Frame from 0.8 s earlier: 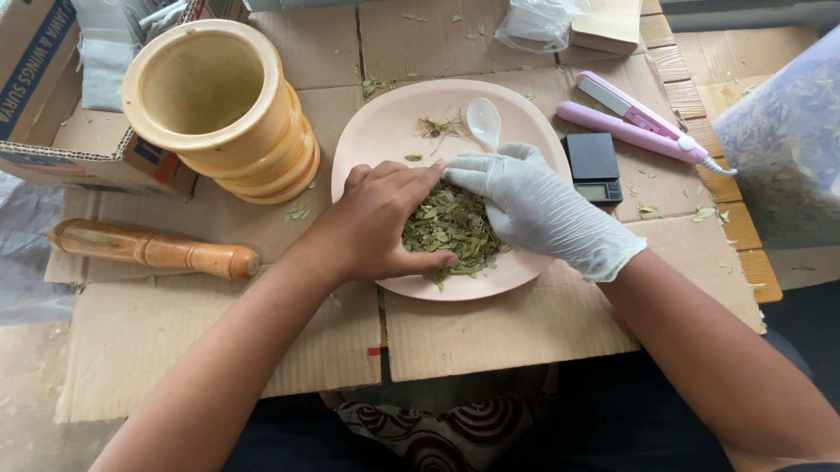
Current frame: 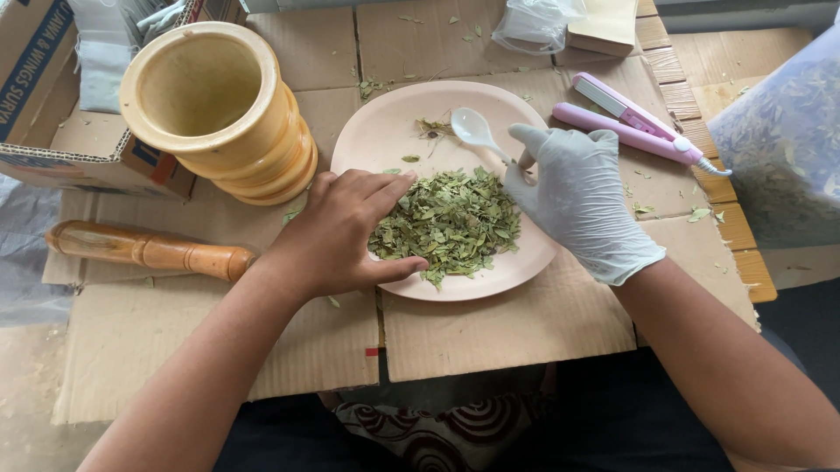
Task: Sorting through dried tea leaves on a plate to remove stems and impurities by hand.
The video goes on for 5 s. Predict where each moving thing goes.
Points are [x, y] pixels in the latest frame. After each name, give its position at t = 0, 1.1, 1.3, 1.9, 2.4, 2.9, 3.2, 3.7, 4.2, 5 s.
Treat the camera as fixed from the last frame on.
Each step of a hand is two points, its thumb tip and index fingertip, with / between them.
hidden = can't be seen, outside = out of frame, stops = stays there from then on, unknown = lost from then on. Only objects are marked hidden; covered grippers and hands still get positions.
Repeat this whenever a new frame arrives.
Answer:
left hand: [424, 269]/[414, 176] [440, 262]/[412, 161] [443, 262]/[419, 167] [436, 277]/[424, 189] [434, 273]/[422, 187] [437, 229]/[449, 200] [440, 227]/[439, 231] [421, 208]/[422, 201] [421, 205]/[426, 195] [436, 274]/[418, 162]
right hand: [517, 178]/[506, 134] [526, 192]/[498, 157] [528, 191]/[486, 157] [525, 200]/[494, 163] [517, 205]/[495, 173] [475, 223]/[439, 170] [470, 230]/[428, 176] [453, 218]/[440, 189] [448, 201]/[441, 199] [509, 162]/[483, 146]

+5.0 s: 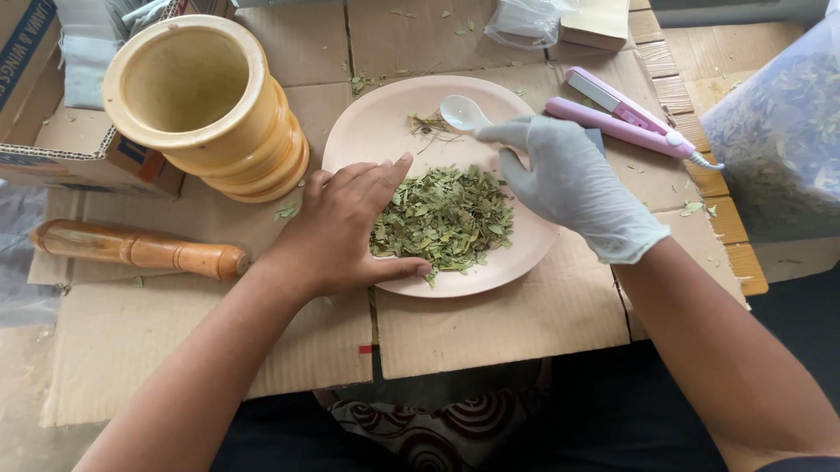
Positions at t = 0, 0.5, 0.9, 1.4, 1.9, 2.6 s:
left hand: [428, 271]/[409, 158] [429, 269]/[420, 166] [430, 255]/[422, 166] [428, 226]/[438, 219] [426, 219]/[426, 218] [428, 245]/[415, 166]
right hand: [501, 158]/[474, 142] [511, 203]/[508, 193] [504, 198]/[516, 193] [458, 228]/[463, 222] [448, 227]/[451, 222] [466, 145]/[468, 145]

